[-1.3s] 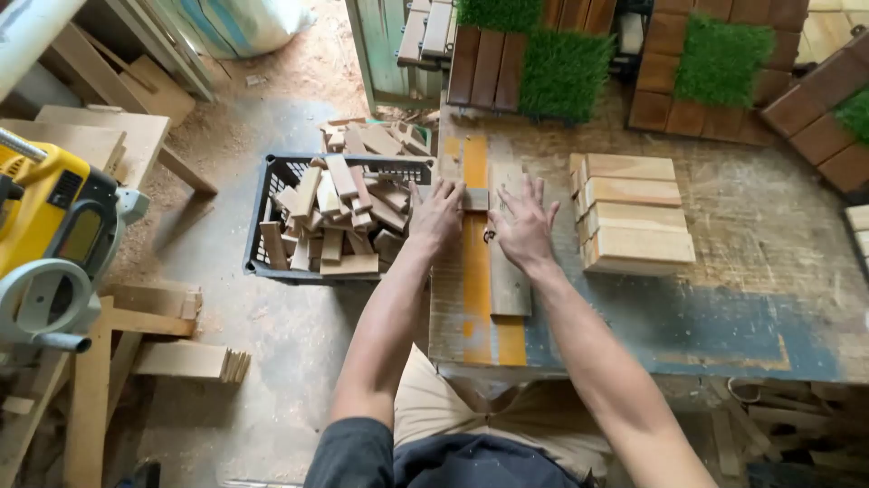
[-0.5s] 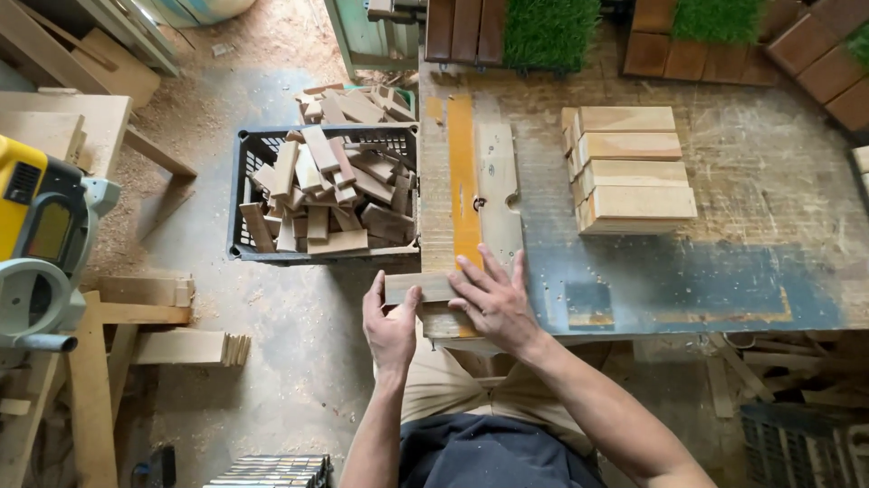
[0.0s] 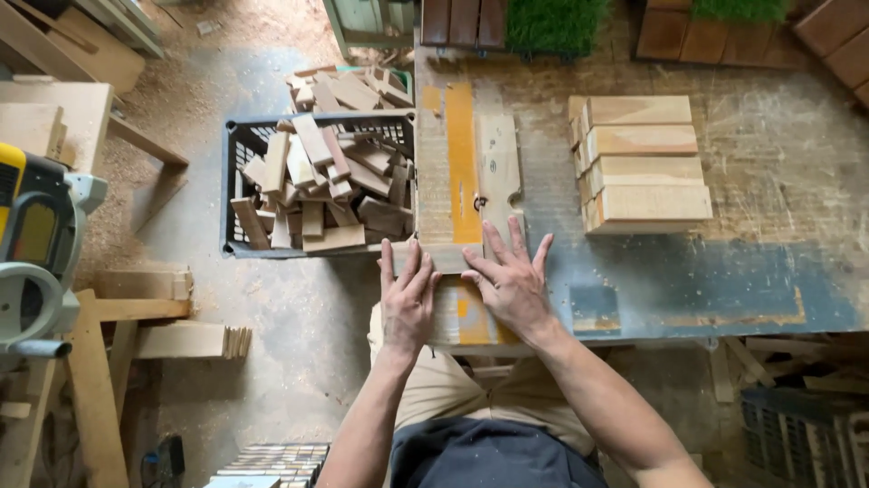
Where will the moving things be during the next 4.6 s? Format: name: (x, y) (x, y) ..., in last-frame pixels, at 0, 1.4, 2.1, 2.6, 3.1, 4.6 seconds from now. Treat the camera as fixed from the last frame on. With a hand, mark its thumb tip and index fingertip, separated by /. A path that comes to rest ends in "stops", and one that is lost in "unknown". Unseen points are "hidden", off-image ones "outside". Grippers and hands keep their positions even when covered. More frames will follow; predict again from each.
pale wooden slat: (437, 259) (433, 173) (407, 241) (381, 322) (293, 158) (306, 141)
pale wooden slat: (656, 203) (656, 203) (656, 203) (656, 203) (656, 203) (440, 270)
left hand: (439, 274)/(430, 254) (436, 184)/(428, 167) (345, 232)/(378, 230) (359, 355)/(356, 328) (290, 178)/(283, 199) (427, 290)/(394, 265)
right hand: (461, 275)/(464, 251) (458, 185)/(455, 166) (457, 217)/(448, 196) (395, 290)/(383, 279) (477, 291)/(469, 262) (460, 292)/(462, 254)

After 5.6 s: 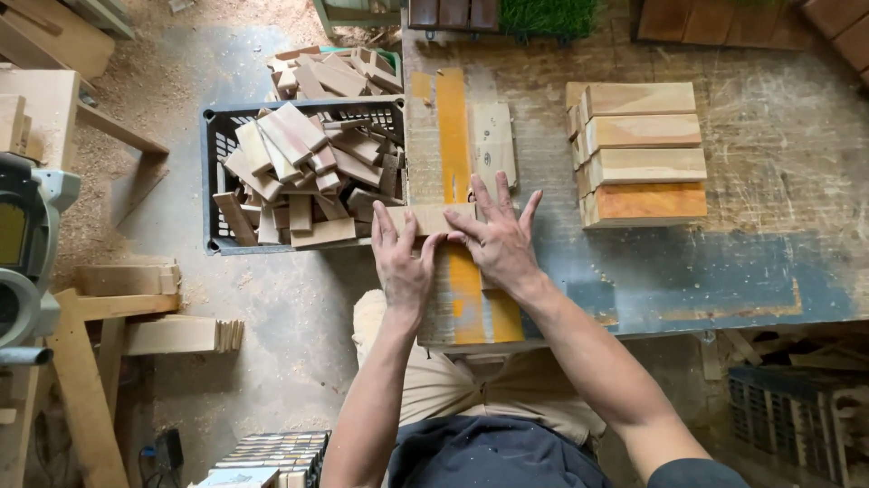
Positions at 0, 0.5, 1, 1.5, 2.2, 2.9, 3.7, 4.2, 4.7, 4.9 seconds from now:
pale wooden slat: (426, 220) (423, 198) (424, 161) (431, 146) (424, 278) (429, 220) (427, 196) (427, 176) (422, 137) (422, 152)
left hand: (444, 233)/(412, 212) (441, 211)/(409, 190) (438, 175)/(405, 153) (430, 175)/(420, 162) (419, 297)/(381, 263) (430, 234)/(418, 217) (430, 210)/(418, 190) (429, 189)/(419, 171) (422, 152)/(414, 133) (415, 169)/(408, 152)
right hand: (447, 238)/(446, 215) (445, 213)/(443, 192) (443, 174)/(440, 154) (485, 187)/(492, 154) (458, 297)/(457, 268) (450, 237)/(452, 214) (451, 212)/(450, 188) (449, 192)/(449, 168) (445, 150)/(445, 129) (447, 161)/(450, 133)

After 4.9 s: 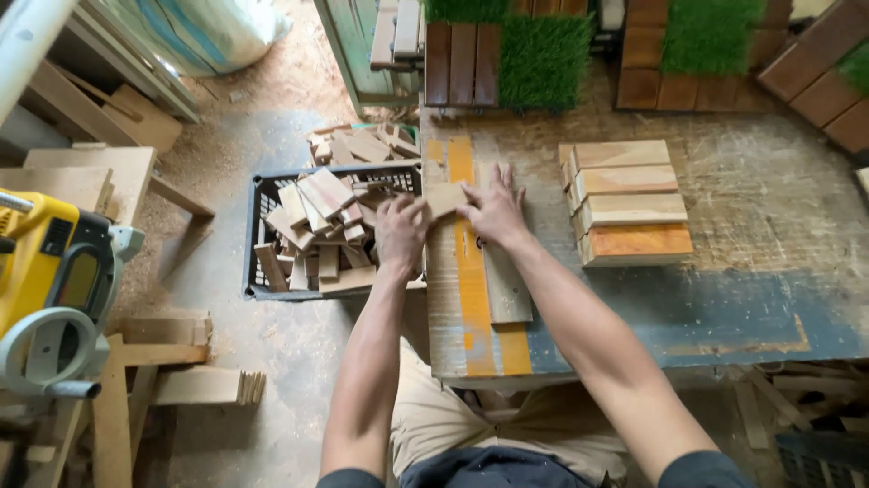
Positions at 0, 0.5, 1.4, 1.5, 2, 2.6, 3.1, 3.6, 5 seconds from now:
pale wooden slat: (437, 203) (416, 299) (311, 231) (300, 216) (309, 221) stops
left hand: (431, 217)/(425, 202) (351, 309)/(383, 297) (295, 266)/(288, 263) (294, 253)/(300, 263) (498, 295)/(493, 275) (639, 270)/(602, 222) (629, 273)/(599, 224) (632, 278)/(595, 228) (641, 247)/(604, 229)
right hand: (458, 209)/(460, 186) (439, 296)/(433, 251) (430, 324)/(426, 279) (445, 325)/(441, 280) (668, 298)/(674, 280) (677, 266)/(704, 240) (665, 269)/(703, 234) (664, 271)/(696, 239) (680, 252)/(667, 259)

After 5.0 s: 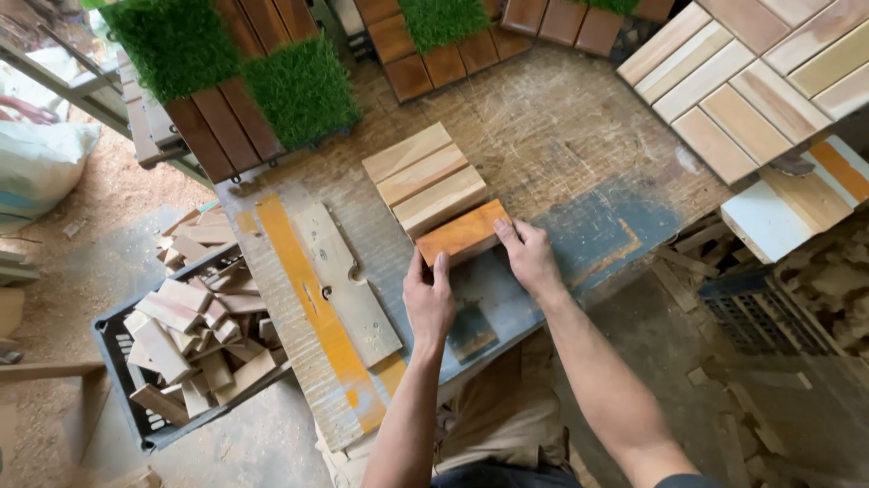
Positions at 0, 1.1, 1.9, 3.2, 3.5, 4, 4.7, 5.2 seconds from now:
orange wooden slat: (463, 233) (490, 266) (491, 262) (481, 262) stops
left hand: (447, 248)/(419, 239) (471, 289)/(428, 246) (474, 283)/(426, 248) (461, 288)/(423, 256) (460, 287)/(420, 255) (455, 288)/(413, 248) stops
right hand: (498, 225)/(496, 233) (517, 266)/(517, 206) (517, 265)/(526, 202) (498, 265)/(501, 219) (498, 265)/(502, 217) (494, 258)/(495, 201) stops

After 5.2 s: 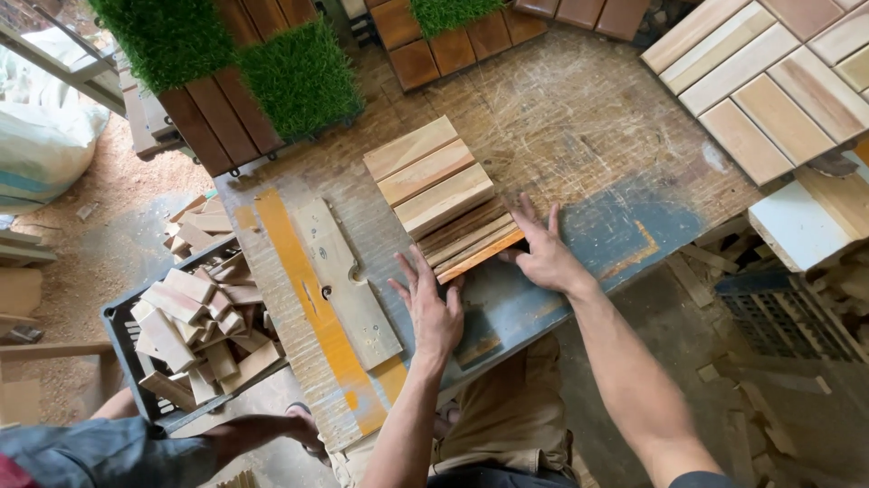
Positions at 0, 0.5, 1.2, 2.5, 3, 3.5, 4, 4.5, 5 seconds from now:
orange wooden slat: (481, 256) (480, 246) (460, 225) (468, 304) (369, 366) (297, 376) (291, 347) (282, 324) (283, 308)
left hand: (457, 290)/(414, 245) (448, 265)/(440, 266) (416, 247)/(395, 245) (430, 330)/(427, 336) (340, 389)/(315, 374) (302, 392)/(252, 385) (318, 348)/(301, 334) (308, 325)/(293, 311) (305, 313)/(290, 299)
right hand: (495, 254)/(497, 194) (509, 233)/(517, 210) (488, 201)/(497, 189) (495, 293)/(511, 292) (412, 370)/(399, 334) (324, 378)/(325, 346) (314, 352)/(308, 332) (304, 330)/(299, 308) (306, 315)/(298, 295)

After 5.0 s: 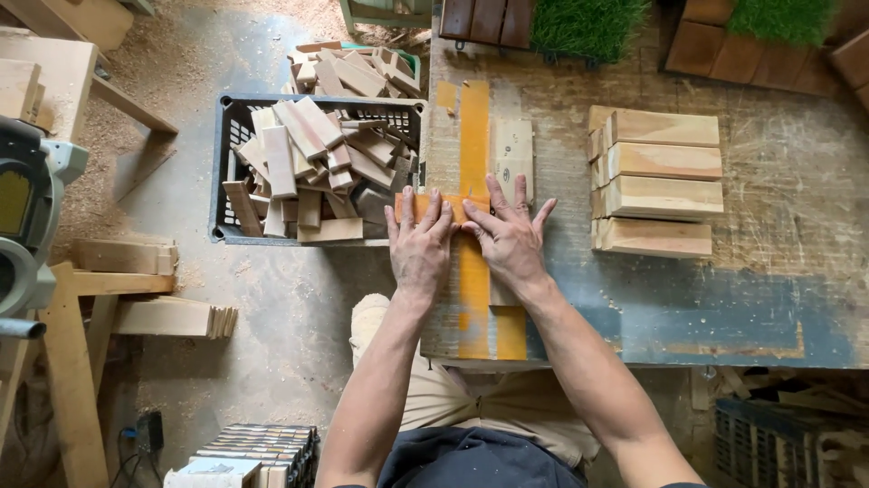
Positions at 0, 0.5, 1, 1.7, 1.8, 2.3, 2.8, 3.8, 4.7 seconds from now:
orange wooden slat: (443, 207) (441, 194) (444, 149) (436, 281) (438, 290) (446, 258) (444, 217) (448, 138) (400, 297)
left hand: (459, 223)/(451, 203) (460, 210)/(451, 189) (454, 160)/(451, 154) (438, 277)/(390, 235) (434, 291)/(394, 261) (455, 271)/(449, 251) (457, 231)/(447, 210) (451, 150)/(451, 133) (393, 316)/(400, 294)
right hand: (464, 227)/(464, 204) (466, 211)/(463, 191) (467, 161)/(463, 143) (455, 308)/(457, 268) (456, 308)/(457, 274) (463, 277)/(468, 250) (466, 233)/(469, 210) (468, 149)/(468, 127) (408, 282)/(395, 250)

